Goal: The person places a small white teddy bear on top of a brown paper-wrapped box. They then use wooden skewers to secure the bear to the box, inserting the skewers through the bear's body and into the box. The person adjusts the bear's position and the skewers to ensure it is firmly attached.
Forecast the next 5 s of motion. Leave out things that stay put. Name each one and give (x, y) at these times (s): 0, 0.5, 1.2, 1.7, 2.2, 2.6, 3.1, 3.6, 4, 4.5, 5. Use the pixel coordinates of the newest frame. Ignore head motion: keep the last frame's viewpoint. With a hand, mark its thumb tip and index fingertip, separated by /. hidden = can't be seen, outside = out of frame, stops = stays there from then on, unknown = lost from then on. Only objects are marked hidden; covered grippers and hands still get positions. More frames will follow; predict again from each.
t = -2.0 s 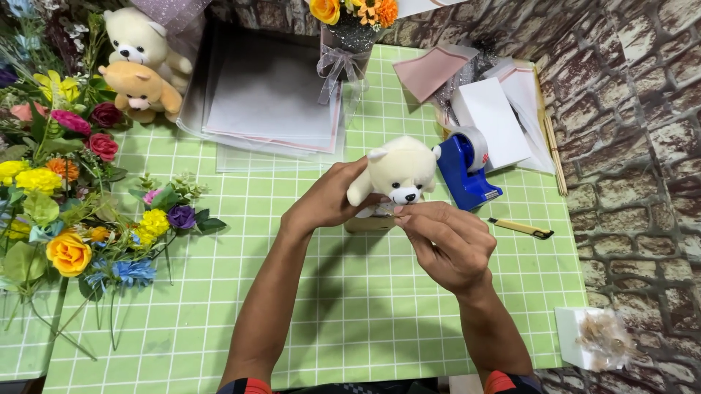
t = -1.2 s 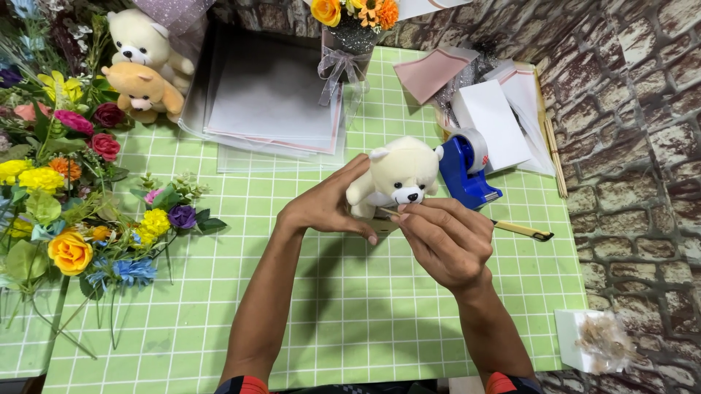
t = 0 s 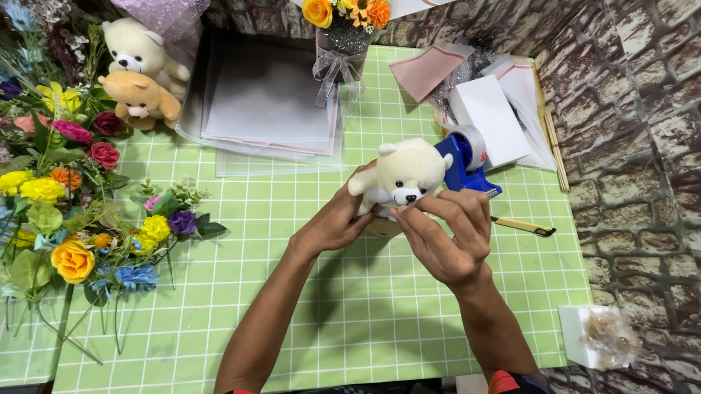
left hand: (370, 209)/(382, 158) (375, 209)/(381, 151) (372, 209)/(381, 157) (375, 207)/(382, 160) (377, 208)/(381, 162) (379, 208)/(385, 174) (379, 210)/(382, 173) (388, 228)/(369, 170) (379, 196)/(380, 187) (381, 191)/(380, 192) (378, 189)/(381, 194)
right hand: (398, 200)/(402, 214) (395, 187)/(387, 182) (408, 207)/(387, 194) (397, 212)/(386, 197) (392, 213)/(385, 195) (391, 215)/(381, 200) (400, 221)/(424, 175) (399, 231)/(429, 174) (401, 219)/(431, 173) (390, 215)/(425, 179) (391, 218)/(421, 184)

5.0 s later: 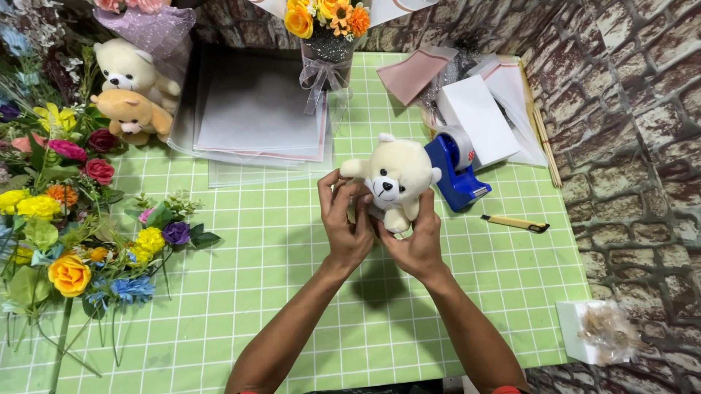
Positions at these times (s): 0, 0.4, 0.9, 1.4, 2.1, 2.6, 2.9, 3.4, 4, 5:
small white teddy bear: (393, 181) (393, 179) (392, 177) (392, 176) (394, 178) (394, 175) (395, 177) (383, 176) (370, 185) (363, 184)
brown paper-wrapped box: (376, 227) (374, 227) hidden hidden hidden hidden (363, 223) (377, 225) (366, 221) (357, 222)
left hand: (363, 193)/(367, 197) (383, 207)/(372, 204) (387, 206)/(384, 207) (384, 207)/(382, 207) (386, 203)/(381, 207) (387, 204)/(383, 203) (384, 220)/(352, 200) (402, 217)/(348, 166) (358, 213)/(350, 182) (353, 202)/(346, 187)
right hand: (379, 221)/(407, 186) (380, 218)/(407, 182) (390, 215)/(406, 183) (392, 216)/(404, 185) (390, 214)/(405, 183) (386, 218)/(404, 180) (380, 223)/(409, 179) (386, 234)/(399, 187) (373, 213)/(365, 161) (362, 196)/(369, 172)

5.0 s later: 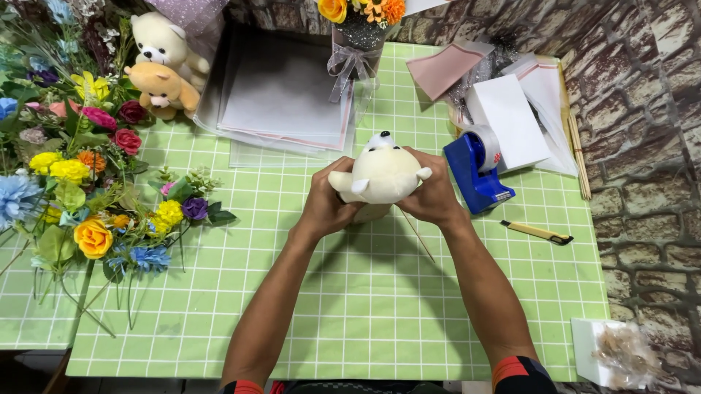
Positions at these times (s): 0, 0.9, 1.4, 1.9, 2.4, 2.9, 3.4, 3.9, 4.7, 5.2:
small white teddy bear: (382, 175) (380, 169) (376, 163) (379, 167) (378, 166) (375, 162) (375, 161) (368, 150) stops
wooden skewer: (417, 235) (417, 235) (417, 235) (425, 201) (422, 189) (405, 183) (392, 181) (368, 151) (369, 161) (365, 170)
left hand: (371, 193)/(365, 176) (360, 184)/(363, 176) (358, 180)/(360, 176) (361, 181)/(361, 180) (360, 180)/(360, 181) (360, 180)/(360, 180) (358, 180)/(361, 180) (362, 179)/(365, 165) (363, 180)/(366, 165) (369, 187)/(365, 166)
right hand: (380, 187)/(390, 163) (381, 184)/(390, 155) (423, 198)/(423, 193) (425, 211)/(424, 199) (422, 196)/(480, 152) (403, 189)/(443, 170) (390, 188)/(420, 175) (376, 163)/(392, 123) (372, 171)/(388, 140) (374, 173)/(381, 146)

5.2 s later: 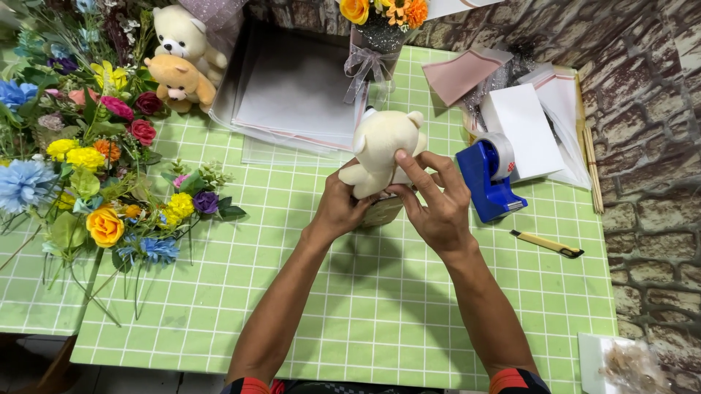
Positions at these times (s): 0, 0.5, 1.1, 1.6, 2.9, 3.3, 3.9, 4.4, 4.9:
small white teddy bear: (382, 152) (385, 152) (389, 159) (390, 161) (448, 158) (449, 156) (447, 171) (446, 176) (444, 169)
brown paper-wrapped box: (381, 212) (382, 211) (383, 212) (384, 216) (423, 215) (423, 216) (424, 218) (424, 220) (425, 215)
wooden skewer: (393, 175) (393, 183) (399, 190) (395, 192) hidden hidden hidden hidden hidden
left hand: (383, 190)/(380, 169) (381, 189)/(380, 169) (396, 220)/(384, 162) (390, 209)/(383, 164) (414, 196)/(412, 156) (418, 192)/(416, 149) (412, 183)/(424, 160) (415, 185)/(428, 168) (431, 218)/(425, 160)
right hand: (391, 177)/(401, 150) (395, 182)/(397, 169) (403, 188)/(410, 177) (422, 186)/(422, 158) (437, 199)/(458, 165) (440, 190)/(456, 163) (427, 200)/(457, 172) (420, 211)/(448, 174) (430, 214)/(464, 155)

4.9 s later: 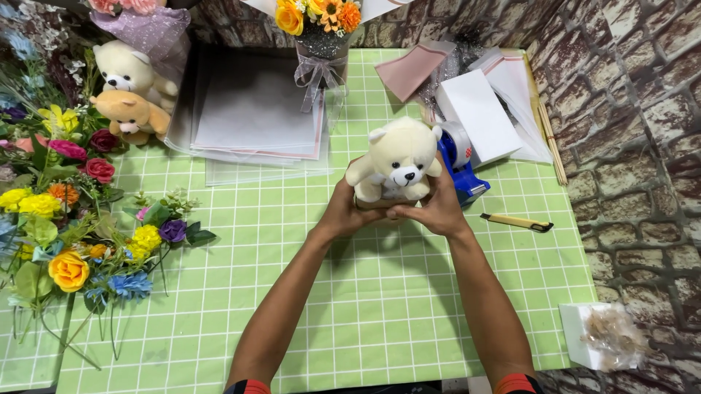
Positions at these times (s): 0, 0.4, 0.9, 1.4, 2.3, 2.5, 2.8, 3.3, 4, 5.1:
small white teddy bear: (398, 163) (344, 101) (368, 106) (375, 104) (355, 96) (354, 95) (360, 97) (366, 102) (354, 97) (383, 147)
brown paper-wrapped box: (386, 210) (372, 192) (379, 202) (381, 201) (378, 200) (377, 197) (381, 196) (384, 197) (378, 195) (375, 206)
wooden skewer: hidden (366, 130) (385, 141) (392, 143) (377, 131) (376, 130) (380, 131) (383, 134) (374, 127) hidden
left hand: (394, 212)/(379, 157) (374, 175)/(349, 142) (388, 187)/(359, 150) (392, 187)/(363, 155) (382, 187)/(359, 156) (381, 186)/(356, 154) (389, 182)/(357, 155) (390, 181)/(362, 160) (382, 183)/(358, 150) (379, 205)/(366, 159)
right hand: (390, 209)/(413, 147) (371, 220)/(399, 170) (385, 215)/(393, 199) (396, 203)/(393, 198) (397, 208)/(387, 206) (396, 206)/(387, 202) (376, 206)/(391, 188) (383, 196)/(390, 193) (392, 207)/(397, 190) (379, 162)/(402, 124)

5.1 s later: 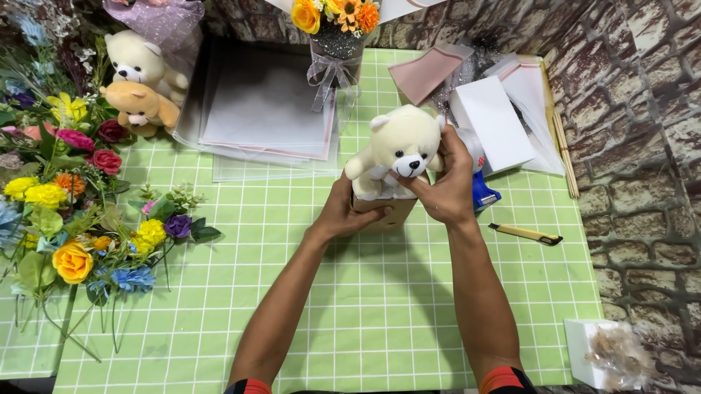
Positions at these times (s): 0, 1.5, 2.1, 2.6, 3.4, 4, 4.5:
small white teddy bear: (396, 153) (395, 169) (395, 173) (395, 153) (393, 142) (392, 135) (406, 129)
left hand: (389, 211)/(378, 165) (373, 181)/(380, 161) (374, 185)/(377, 161) (384, 221)/(373, 154) (380, 206)/(372, 158) (383, 199)/(366, 154) (380, 202)/(364, 156)
right hand: (392, 170)/(418, 131) (390, 192)/(407, 157) (389, 199)/(403, 162) (398, 202)/(410, 158) (410, 189)/(406, 158) (409, 183)/(405, 156) (422, 176)/(411, 150)

